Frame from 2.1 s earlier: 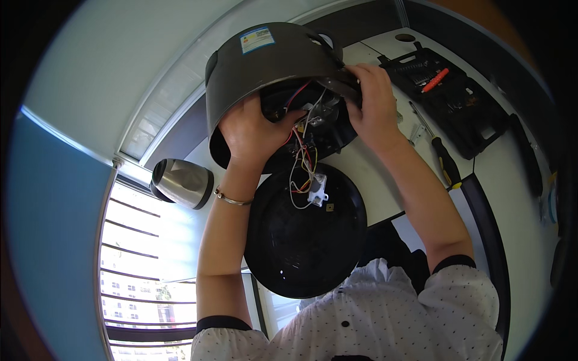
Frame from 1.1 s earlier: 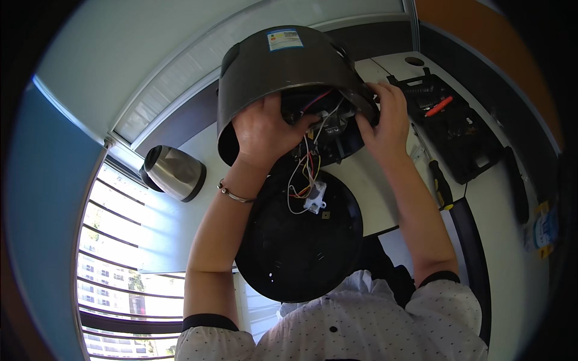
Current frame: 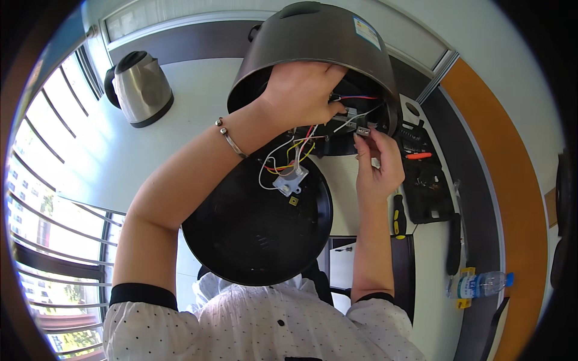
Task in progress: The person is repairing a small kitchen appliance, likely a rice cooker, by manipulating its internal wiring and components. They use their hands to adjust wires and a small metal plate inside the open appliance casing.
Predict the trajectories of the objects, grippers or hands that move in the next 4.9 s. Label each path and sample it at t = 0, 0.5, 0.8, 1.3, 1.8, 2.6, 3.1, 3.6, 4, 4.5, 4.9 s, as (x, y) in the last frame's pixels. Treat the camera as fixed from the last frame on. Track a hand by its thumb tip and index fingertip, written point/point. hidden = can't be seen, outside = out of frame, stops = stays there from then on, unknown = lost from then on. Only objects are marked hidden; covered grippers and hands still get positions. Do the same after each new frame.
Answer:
bundle of colored wires: (296, 149) (293, 147) (290, 148) (292, 148) (298, 147) (298, 148) (298, 147) (300, 145) (302, 146) (294, 168) (298, 171)
left hand: (340, 106)/(345, 64) (337, 100)/(348, 63) (338, 99)/(347, 63) (338, 101)/(350, 63) (338, 103)/(343, 63) (337, 104)/(342, 64) (338, 106)/(342, 66) (337, 104)/(339, 67) (336, 106)/(337, 67) (346, 136)/(374, 114) (353, 134)/(366, 126)
right hand: (359, 136)/(368, 128) (372, 131)/(374, 124) (374, 132)/(378, 126) (373, 140)/(380, 131) (371, 143)/(382, 130) (355, 134)/(359, 126) (352, 138)/(367, 129) (363, 129)/(358, 132) (372, 122)/(361, 124) stops

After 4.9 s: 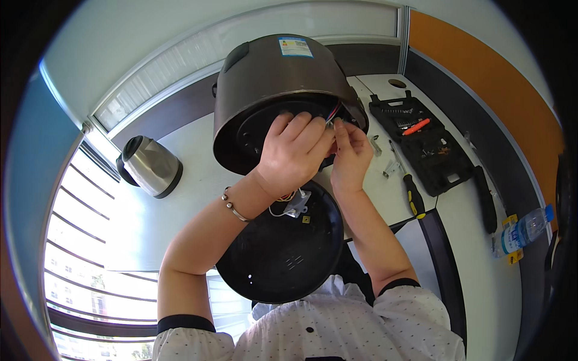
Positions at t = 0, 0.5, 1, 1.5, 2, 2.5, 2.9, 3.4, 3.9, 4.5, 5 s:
bundle of colored wires: (289, 195) (327, 120) (328, 119) (326, 119) (317, 121) (317, 121) (314, 120) (306, 130) (295, 154) (296, 161) (317, 119)
metal switch and lever assembly: (331, 126) (324, 130) (326, 130) (331, 128) (323, 133) (320, 136) (318, 136) (316, 133) (319, 132) (315, 135) (321, 139)
left hand: (326, 143)/(331, 131) (318, 146)/(317, 142) (318, 142)/(316, 138) (319, 142)/(317, 136) (316, 144)/(310, 140) (313, 145)/(306, 140) (309, 145)/(305, 141) (306, 146)/(301, 141) (308, 147)/(303, 137) (286, 135)/(292, 124) (313, 153)/(316, 133)
right hand: (339, 121)/(335, 125) (336, 122)/(334, 125) (334, 123)/(332, 127) (326, 127)/(331, 124) (326, 129)/(328, 128) (325, 128)/(328, 125) (322, 130)/(324, 125) (315, 136)/(323, 126) (314, 133)/(324, 127) (319, 133)/(328, 124) (325, 133)/(333, 123)

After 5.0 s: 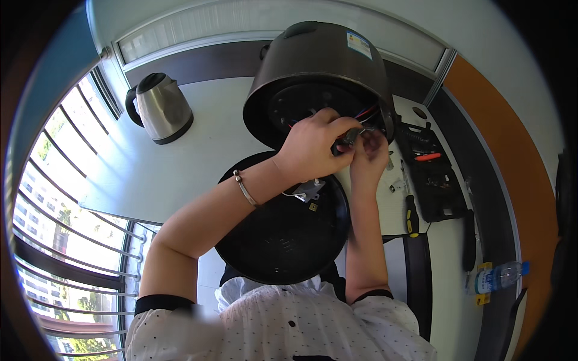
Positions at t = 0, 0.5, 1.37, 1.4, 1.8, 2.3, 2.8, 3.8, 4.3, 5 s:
bundle of colored wires: (361, 116) (359, 119) (302, 175) (303, 175) (328, 141) (341, 125) (327, 136) (328, 130) stops
left hand: (344, 145)/(353, 129) (343, 145)/(344, 132) (337, 141)/(337, 134) (338, 141)/(337, 134) (335, 147)/(337, 134) (339, 146)/(336, 136) (336, 146)/(335, 128) (347, 141)/(342, 114) (345, 139)/(339, 113) (346, 141)/(334, 114)
right hand: (355, 132)/(364, 126) (357, 131)/(365, 127) (365, 128)/(362, 126) (365, 128)/(362, 126) (356, 130)/(365, 125) (350, 138)/(359, 129) (344, 144)/(351, 133) (351, 144)/(348, 132) (371, 144)/(396, 127) (371, 138)/(395, 123)

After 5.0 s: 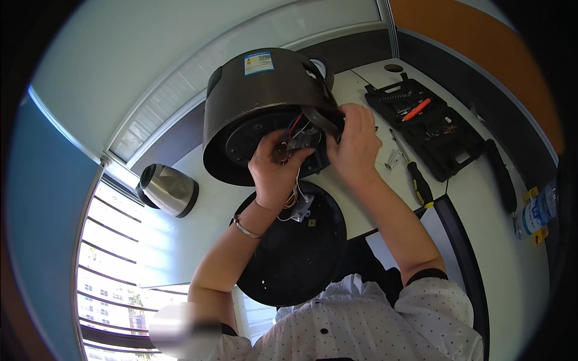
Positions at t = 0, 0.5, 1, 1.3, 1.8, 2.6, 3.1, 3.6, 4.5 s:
bundle of colored wires: (289, 149) (290, 166) (293, 167) (296, 175) (292, 199) (295, 170) (294, 187) (294, 187) (296, 158)
metal switch and lever assembly: (304, 137) (305, 143) (306, 141) (309, 139) (313, 136) (314, 133) hidden hidden (315, 142)
left hand: (309, 150)/(285, 133) (293, 160)/(275, 139) (290, 162)/(295, 153) (299, 162)/(300, 153) (311, 159)/(314, 141) (309, 166)/(310, 141) (324, 121)/(337, 97) (320, 118)/(331, 102) (307, 173)/(299, 160)

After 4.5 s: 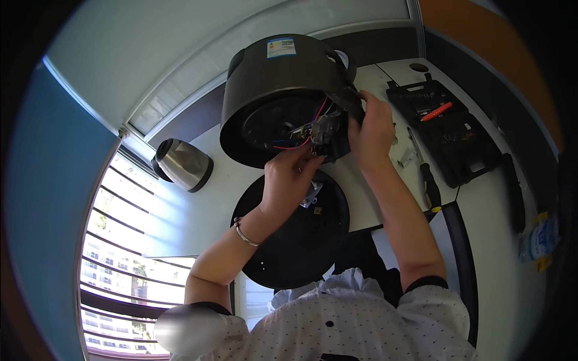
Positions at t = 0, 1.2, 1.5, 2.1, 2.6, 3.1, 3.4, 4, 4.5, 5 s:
bundle of colored wires: (307, 144) (310, 143) (327, 174) (327, 174) (299, 158) (289, 162) (292, 164) (300, 159) (304, 156) (308, 158)
left hand: (317, 161)/(311, 147) (310, 155)/(304, 138) (326, 123)/(343, 99) (336, 103)/(347, 89) (305, 155)/(296, 134) (298, 120)/(294, 116) (300, 125)/(299, 123) (291, 123)/(294, 122) (292, 116)/(280, 120) (284, 164)/(278, 162)
right hand: (353, 114)/(360, 92) (350, 120)/(360, 97) (350, 118)/(361, 100) (348, 118)/(360, 99) (362, 113)/(370, 100) (368, 108)/(377, 102) stops

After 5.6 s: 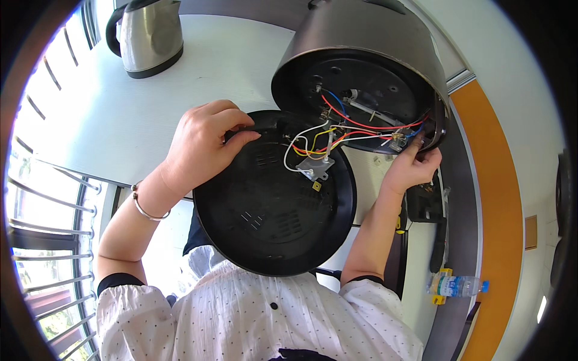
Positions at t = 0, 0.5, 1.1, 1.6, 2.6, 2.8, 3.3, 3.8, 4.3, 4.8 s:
dark gray rice cooker body: (362, 58) (364, 60) (365, 65) (365, 64) (365, 61) (367, 61) (369, 62) (373, 65) stops
small silver metal plate: (315, 166) (315, 166) (315, 166) (319, 175) (306, 139) (286, 136) (296, 143) (300, 160) (309, 149) (320, 100)
bundle of colored wires: (334, 135) (334, 135) (334, 135) (341, 135) (346, 133) (338, 135) (343, 134) (337, 135) (341, 133) (345, 130)
left hand: (250, 134)/(246, 125) (243, 131)/(238, 124) (273, 164)/(281, 152) (294, 175)/(298, 171) (300, 112)/(315, 106) (295, 109)/(310, 111) (315, 140)/(319, 126) (287, 160)/(303, 151) (301, 136)/(307, 129) (320, 94)/(323, 79)
right hand: (419, 133)/(426, 141) (419, 133)/(427, 140) (418, 132)/(425, 140) (417, 134)/(424, 141) (409, 138)/(420, 139) stops

